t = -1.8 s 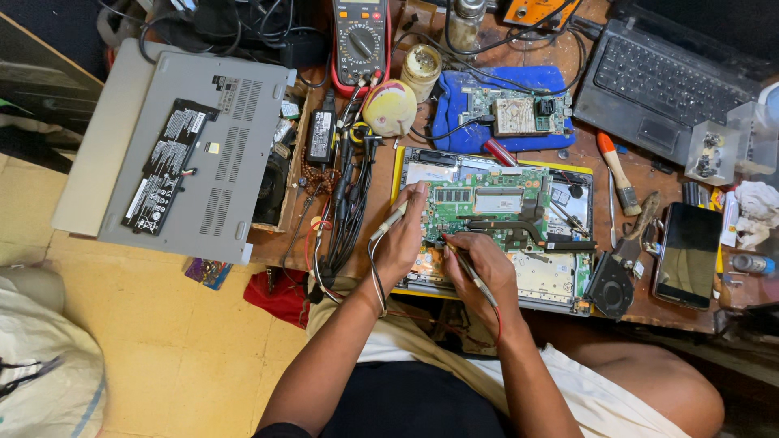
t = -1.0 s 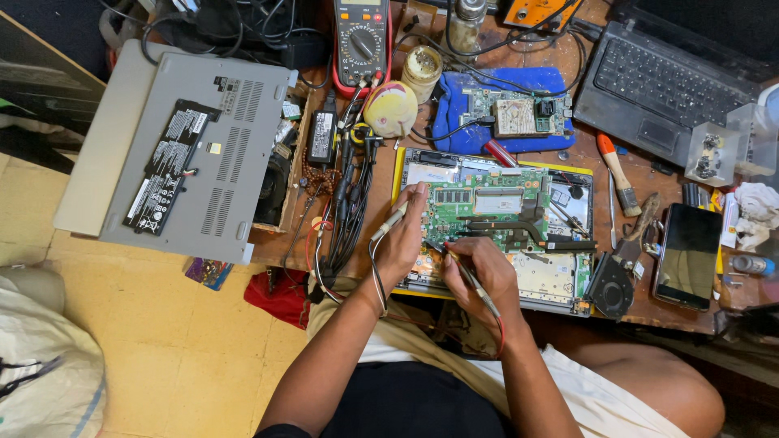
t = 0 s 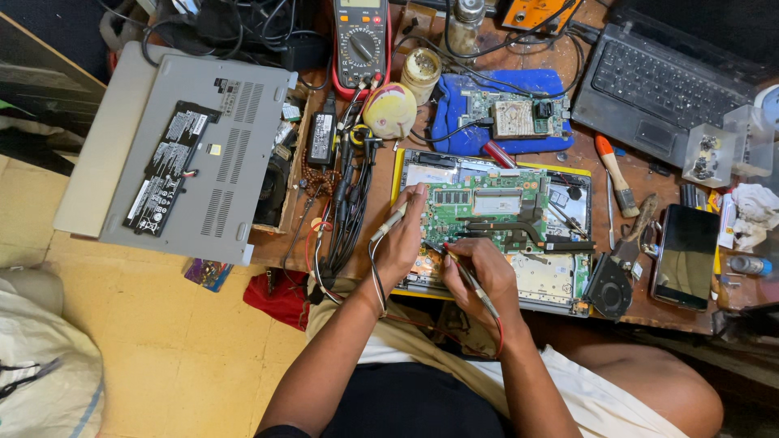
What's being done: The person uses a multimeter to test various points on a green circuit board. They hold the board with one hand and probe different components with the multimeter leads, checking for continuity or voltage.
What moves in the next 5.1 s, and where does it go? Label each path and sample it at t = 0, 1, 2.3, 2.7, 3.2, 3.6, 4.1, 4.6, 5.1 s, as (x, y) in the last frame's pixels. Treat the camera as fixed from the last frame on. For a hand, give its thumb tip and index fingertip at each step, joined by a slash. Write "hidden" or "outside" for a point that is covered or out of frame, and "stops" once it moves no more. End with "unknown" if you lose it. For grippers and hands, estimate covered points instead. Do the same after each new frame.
green laptop motherboard: (487, 212) (485, 212) (483, 212) (490, 197) (502, 195) (501, 197) (503, 201) (504, 201) (510, 208)
red multimeter probe: (472, 281) (477, 278) (487, 275) (500, 285) (492, 289) (490, 289) (490, 294) stops
black multimeter probe: (391, 221) (389, 221) (387, 220) (381, 230) (379, 239) (377, 231) (378, 226) (378, 230) (373, 236)
left hand: (421, 184)/(432, 203) (426, 180)/(429, 191) (416, 181)/(426, 191) (411, 186)/(426, 198) (418, 187)/(435, 209) (418, 183)/(428, 196) (418, 182)/(428, 186) stops
right hand: (449, 255)/(449, 251) (456, 253)/(456, 247) (467, 249)/(469, 243) (487, 251)/(485, 235) (465, 259)/(475, 245) (467, 261)/(473, 253) (471, 260)/(470, 256) stops

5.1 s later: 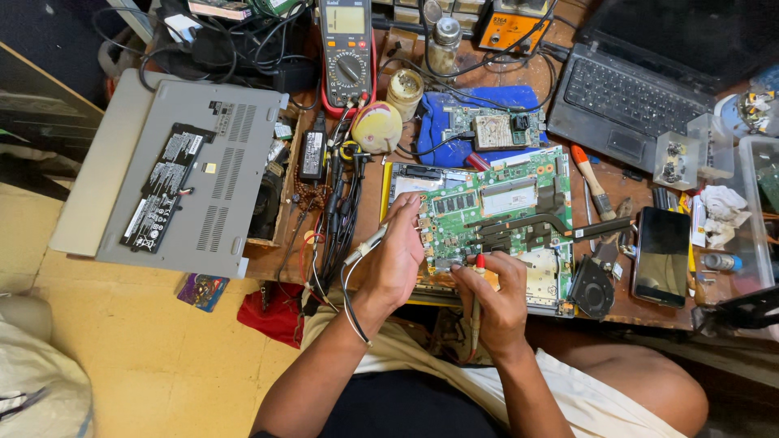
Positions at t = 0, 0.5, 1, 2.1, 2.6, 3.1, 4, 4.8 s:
green laptop motherboard: (494, 215) (497, 219) (503, 224) (508, 237) stops
red multimeter probe: (477, 302) (483, 305) (496, 298) (503, 266) stops
black multimeter probe: (365, 247) (366, 248) (375, 249) (387, 257) stops
left hand: (411, 199)/(420, 202) (415, 201)/(416, 210) (421, 205)/(431, 213) (430, 217)/(452, 211) (429, 216)/(454, 209) (430, 216)/(456, 211) stops
right hand: (460, 270)/(457, 268) (460, 281)/(462, 269) (485, 273)/(483, 249) (468, 242)/(464, 235) stops

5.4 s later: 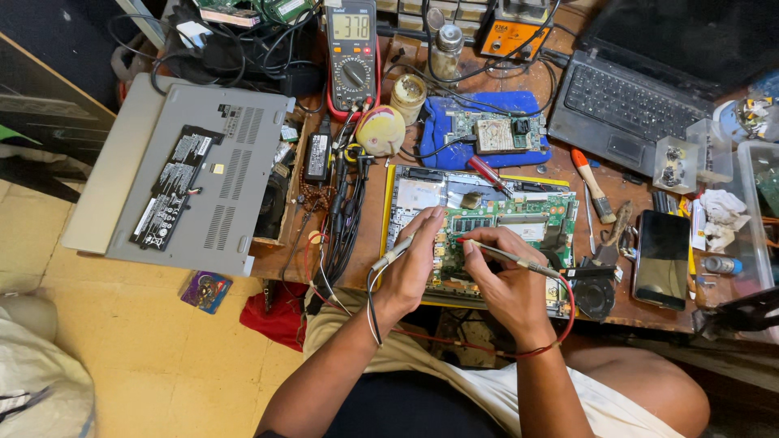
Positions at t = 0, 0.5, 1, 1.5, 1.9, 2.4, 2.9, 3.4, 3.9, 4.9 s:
red multimeter probe: (509, 257) (509, 258) (517, 260) (593, 278) (504, 289) (492, 286) (491, 286) (490, 287) (483, 295) (463, 297)
left hand: (435, 211)/(456, 206) (437, 211)/(454, 203) (433, 214)/(452, 207) (425, 212)/(444, 214) (432, 208)/(444, 224) (428, 215)/(446, 210) (426, 212)/(441, 203) (427, 211)/(442, 202) (425, 215)/(441, 207) (437, 219)/(439, 240)
right hand: (470, 242)/(466, 237) (470, 241)/(466, 238) (476, 242)/(473, 235) (592, 245)/(588, 216) (484, 260)/(491, 251) (466, 258)/(473, 253) (465, 257)/(470, 252) (465, 258)/(470, 252) (462, 265)/(468, 258) (452, 268)/(456, 261)

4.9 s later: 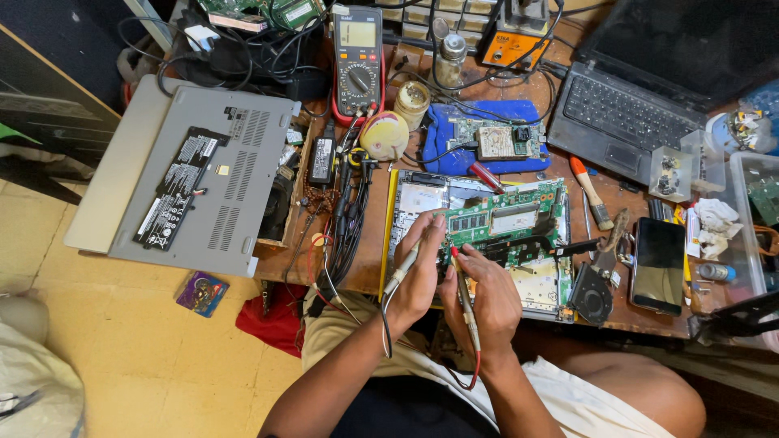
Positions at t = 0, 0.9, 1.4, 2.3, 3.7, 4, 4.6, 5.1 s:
green laptop motherboard: (502, 226) (502, 225) (502, 226) (505, 226) (505, 238) (531, 234) (526, 250) (532, 247)
red multimeter probe: (465, 298) (465, 298) (464, 298) (464, 299) (586, 257) (617, 270) (633, 311) (622, 315)
black multimeter probe: (403, 268) (405, 269) (405, 269) (403, 268) (384, 260) (396, 247) (376, 250) (383, 265)
left hand: (441, 221)/(441, 241) (443, 222)/(446, 237) (442, 222)/(448, 235) (442, 221)/(443, 241) (423, 218)/(445, 219) (419, 216)/(460, 199) (410, 216)/(444, 191) (422, 233)/(451, 200)
right hand: (455, 269)/(459, 262) (455, 268)/(458, 260) (454, 268)/(458, 260) (456, 269)/(458, 261) (560, 224)/(582, 213) (595, 224)/(606, 229) (615, 307)/(613, 291) (584, 289)/(612, 282)

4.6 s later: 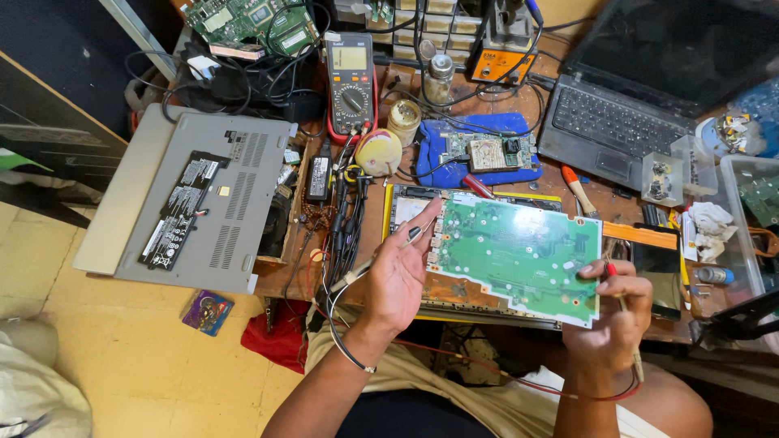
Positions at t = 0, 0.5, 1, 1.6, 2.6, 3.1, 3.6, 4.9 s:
green laptop motherboard: (517, 257) (523, 254) (522, 253) (513, 260) (509, 266) (489, 259) (479, 256) (477, 242)
red multimeter probe: (626, 314) (616, 318) (608, 317) (601, 317) (597, 320) (567, 306) (540, 297) (495, 261)
black multimeter probe: (371, 262) (378, 276) (382, 279) (385, 277) (381, 269) (393, 251) (410, 237) (404, 237)
left hand: (403, 228)/(435, 203) (415, 244)/(442, 211) (419, 242)/(429, 205) (428, 233)/(433, 194) (415, 230)/(441, 204) (419, 222)/(434, 213) (422, 219)/(432, 228) (426, 218)/(438, 203)
right hand: (607, 311)/(605, 295) (578, 294)/(605, 286) (576, 291)/(599, 286) (569, 293)/(590, 288) (564, 293)/(584, 289) (538, 279)/(551, 277) (520, 275)/(525, 269) (480, 236)/(487, 230)

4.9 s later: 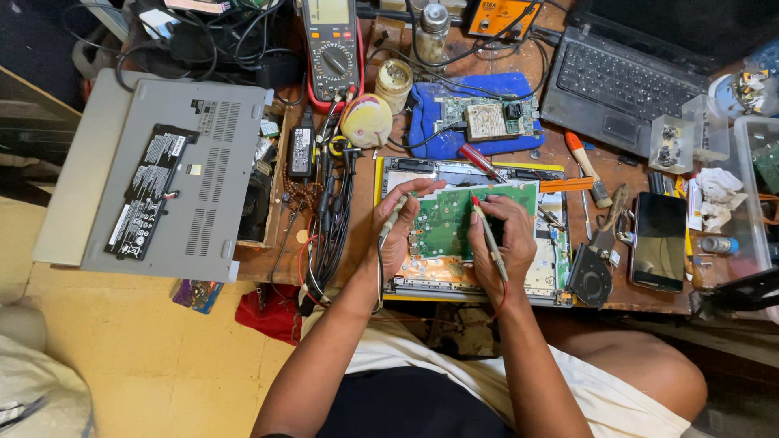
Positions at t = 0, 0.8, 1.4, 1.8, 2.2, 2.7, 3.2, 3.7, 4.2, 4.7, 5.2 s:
red multimeter probe: (491, 241) (490, 240) (514, 257) (500, 261) stops
right hand: (475, 214)/(483, 207) (478, 213)/(484, 207) (499, 229)/(508, 217) (480, 234)/(483, 231) stops

